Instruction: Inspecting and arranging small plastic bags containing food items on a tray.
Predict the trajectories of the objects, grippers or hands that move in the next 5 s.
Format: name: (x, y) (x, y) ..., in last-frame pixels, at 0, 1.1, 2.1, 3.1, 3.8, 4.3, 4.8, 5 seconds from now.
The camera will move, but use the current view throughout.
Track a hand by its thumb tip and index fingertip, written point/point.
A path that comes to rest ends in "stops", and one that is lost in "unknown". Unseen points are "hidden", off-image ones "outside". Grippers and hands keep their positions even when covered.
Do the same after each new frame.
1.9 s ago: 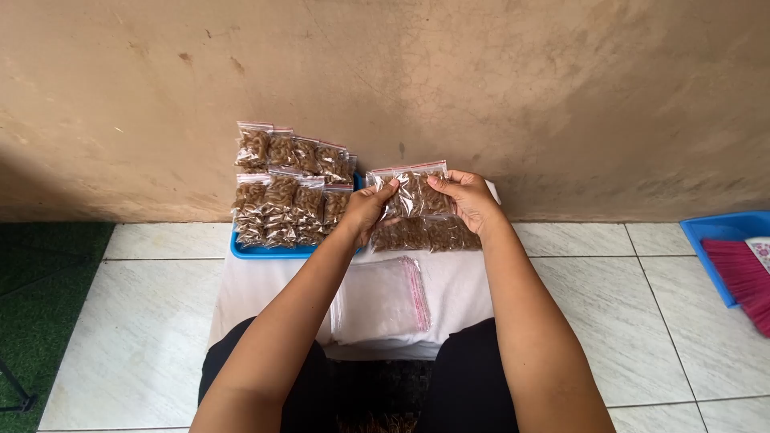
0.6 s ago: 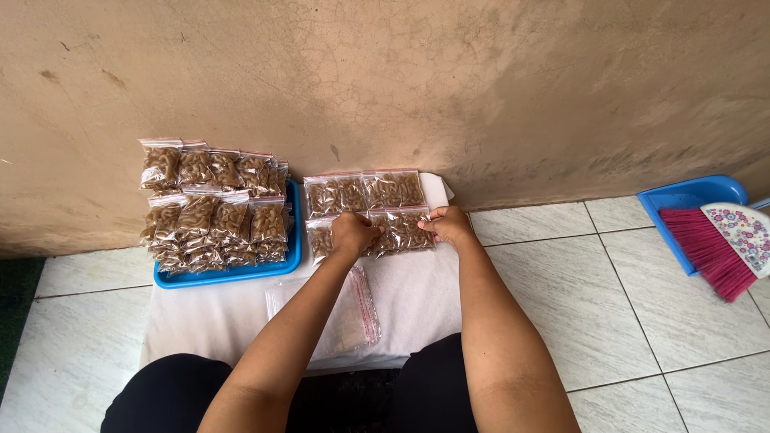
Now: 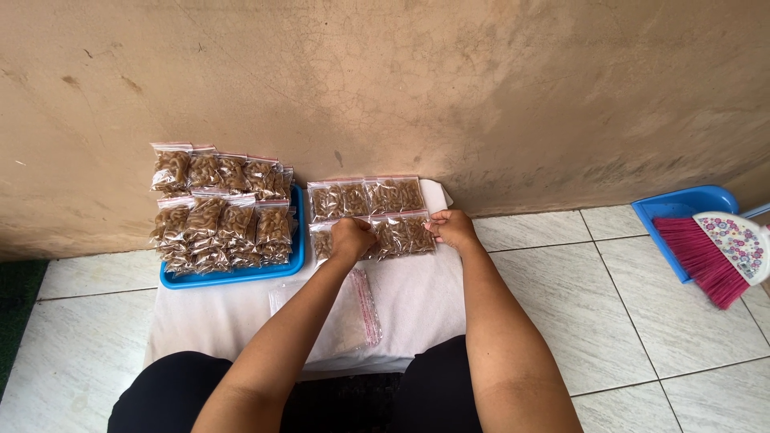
large clear bag filled with snack packets: (402, 236) (395, 251) stops
clear plastic outer bag: (337, 314) (333, 310) (330, 289) (297, 216) (276, 210) (280, 215) (246, 238) (242, 241)
left hand: (373, 240)/(370, 230) (235, 254)/(239, 242) (302, 301)/(297, 263) (269, 225)/(259, 207) (163, 170)/(228, 175) (234, 209)/(230, 194) (212, 222)/(208, 208) (203, 228)/(199, 212)
right hand: (426, 226)/(432, 217) (353, 306)/(357, 294) (351, 270)/(346, 253) (318, 199)/(325, 172) (308, 204)/(310, 201) (330, 207)/(315, 184) (351, 303)/(341, 285) (350, 317)/(339, 297)

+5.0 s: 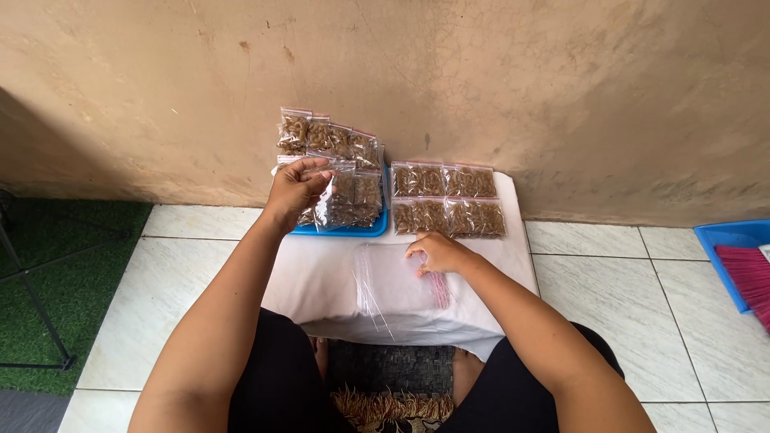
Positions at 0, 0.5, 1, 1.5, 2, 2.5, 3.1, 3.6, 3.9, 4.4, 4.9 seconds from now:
clear plastic outer bag: (342, 196) (336, 198) (340, 199) (355, 194) (362, 189) (322, 186) (315, 182) (338, 171) (356, 170) (367, 176) (375, 179)
small zip packet of brown snacks: (368, 190) (368, 190) (368, 190) (368, 190) (368, 190) (368, 190) (382, 177) (419, 160) (435, 148) (451, 145) (432, 159)
left hand: (329, 174)/(324, 162) (323, 177)/(319, 164) (326, 175)/(321, 163) (348, 173)/(345, 164) (353, 174)/(349, 164) (304, 156)/(307, 156) (286, 154)/(290, 155) (320, 146)/(322, 147) (339, 145)/(341, 145) (358, 153)/(360, 154) (367, 154)/(369, 155)
right hand: (419, 278)/(410, 260) (407, 274)/(411, 259) (407, 225)/(406, 223) (391, 170)/(393, 167) (395, 166)/(395, 167) (398, 156)/(396, 160) (378, 178)/(383, 170) (415, 158)/(418, 154) (423, 153)/(427, 147) (446, 141)/(450, 137) (434, 154)/(440, 145)

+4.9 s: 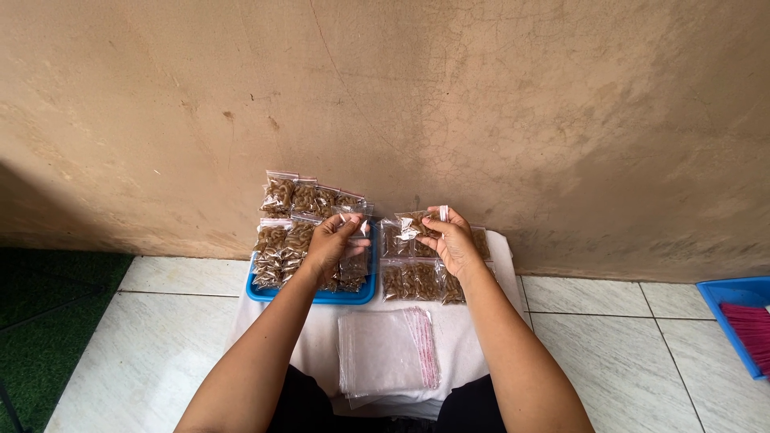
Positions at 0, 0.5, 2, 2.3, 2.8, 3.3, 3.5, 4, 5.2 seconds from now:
clear plastic outer bag: (365, 242) (382, 248) (388, 255) (391, 256) (390, 249) (391, 250) (390, 247) (394, 249) (314, 219)
small zip packet of brown snacks: (421, 224) (393, 234) (388, 236) (385, 235) (384, 230) (387, 231) (385, 227) (386, 231) (293, 211)
left hand: (356, 218)/(359, 217) (374, 229)/(372, 233) (385, 229)/(381, 235) (388, 236)/(381, 238) (388, 230)/(383, 234) (390, 230)/(385, 236) (380, 221)/(384, 230) (378, 224)/(380, 233) (264, 196)/(273, 204)
right hand: (424, 217)/(430, 207) (407, 229)/(401, 223) (398, 241)/(396, 234) (396, 245)/(393, 234) (398, 237)/(395, 226) (397, 236)/(395, 222) (395, 234)/(395, 222) (403, 234)/(406, 229) (386, 241)/(384, 234)

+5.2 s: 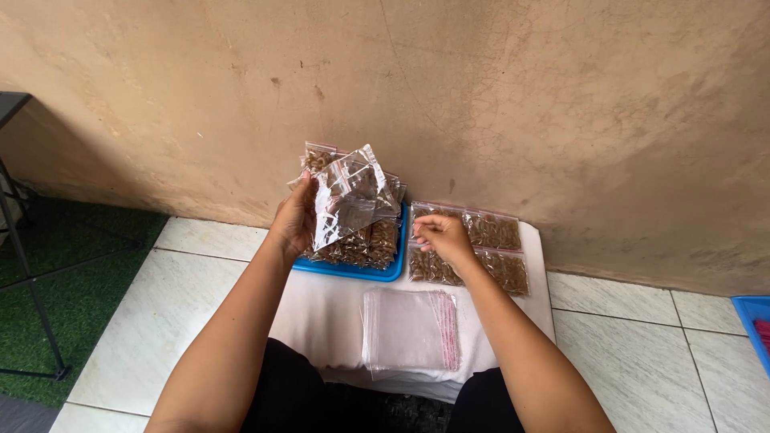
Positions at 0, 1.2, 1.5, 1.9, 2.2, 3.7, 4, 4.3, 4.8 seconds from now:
clear plastic outer bag: (350, 196) (335, 201) (358, 204) (387, 210) (400, 215) stops
small zip packet of brown snacks: (331, 186) (313, 187) (341, 188) (373, 193) (388, 199) stops
small zip packet of brown snacks: hidden (407, 202) (446, 196) (466, 198) (471, 203) (475, 201) (478, 201) (477, 204) (470, 201)
left hand: (305, 168)/(310, 178) (283, 173)/(301, 178) (316, 173)/(329, 180) (349, 175)/(363, 182) (366, 178)/(377, 189) (370, 187)/(378, 198) stops
right hand: (418, 226)/(416, 219) (402, 215)/(418, 198) (437, 202)/(450, 184) (454, 199)/(470, 183) (461, 200)/(473, 185) (457, 202)/(467, 189) (457, 201)/(469, 192) (457, 203)/(464, 193) (451, 211)/(463, 190)

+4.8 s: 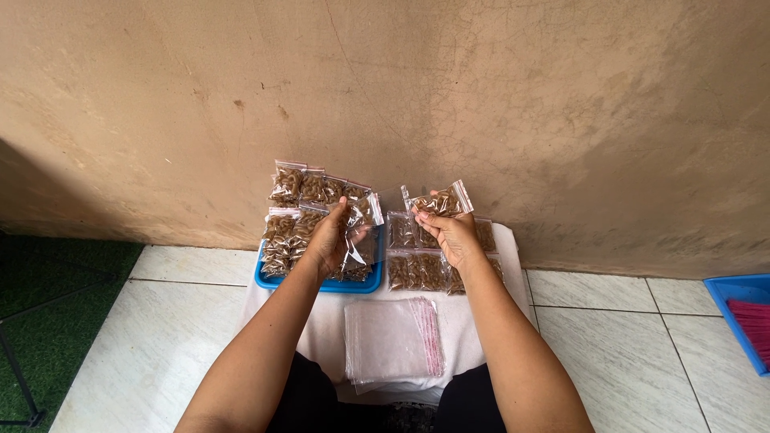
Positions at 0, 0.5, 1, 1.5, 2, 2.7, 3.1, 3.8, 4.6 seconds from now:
clear plastic outer bag: (375, 227) (376, 228) (374, 228) (374, 230) (386, 238) stops
small zip packet of brown snacks: (362, 212) (363, 212) (360, 211) (362, 215) (372, 220) stops
small zip packet of brown snacks: (442, 202) (441, 205) (447, 207) (426, 215) (401, 231) (396, 240) (395, 242) (387, 237) (385, 234)
left hand: (343, 196)/(353, 205) (343, 195)/(353, 205) (331, 190)/(345, 205) (330, 193)/(357, 207) (349, 196)/(369, 211) (358, 199)/(375, 215) (377, 216)/(383, 224) (381, 229)/(378, 224) (390, 247)/(381, 228)
right hand: (423, 214)/(435, 193) (436, 198)/(432, 192) (466, 190)/(445, 190) (436, 208)/(431, 200) (403, 227)/(402, 217) (401, 240)/(398, 222) (400, 240)/(396, 222) (402, 236)/(410, 220) (408, 227)/(406, 224)

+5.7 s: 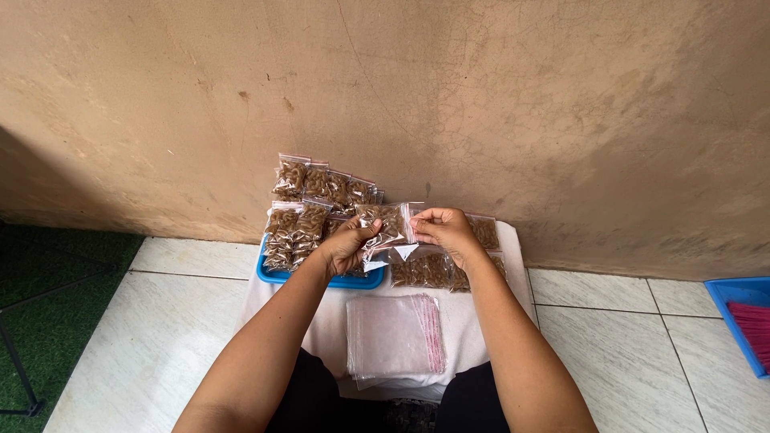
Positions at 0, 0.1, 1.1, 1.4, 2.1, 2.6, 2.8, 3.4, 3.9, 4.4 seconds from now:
clear plastic outer bag: (389, 235) (389, 235) (327, 200) (256, 197) (214, 208) (270, 195) (314, 197) (375, 224) stops
small zip packet of brown snacks: (381, 216) (382, 217) (311, 187) (241, 188) (195, 200) (249, 186) (296, 183) (368, 205) stops
small zip packet of brown snacks: (387, 232) (388, 232) (326, 205) (258, 205) (213, 215) (266, 200) (314, 195) (373, 222) (375, 225) (372, 220)
small zip packet of brown snacks: hidden hidden hidden (313, 221) (325, 219) (375, 219) (406, 215) (446, 201) (420, 212) (398, 224)
left hand: (376, 222)/(378, 216) (376, 222)/(378, 218) (297, 176)/(309, 185) (216, 182)/(240, 191) (161, 193)/(204, 199) (216, 176)/(257, 186) (266, 171)/(299, 181) (350, 186)/(360, 195) (354, 191)/(362, 200) (351, 191)/(363, 202)
right hand: (412, 221)/(413, 218) (416, 220)/(416, 217) (417, 210)/(413, 210) (380, 227)/(378, 226) (321, 221)/(343, 212) (373, 214)/(374, 201) (402, 213)/(406, 201) (442, 204)/(452, 193) (437, 197)/(435, 195) (407, 220)/(408, 208)

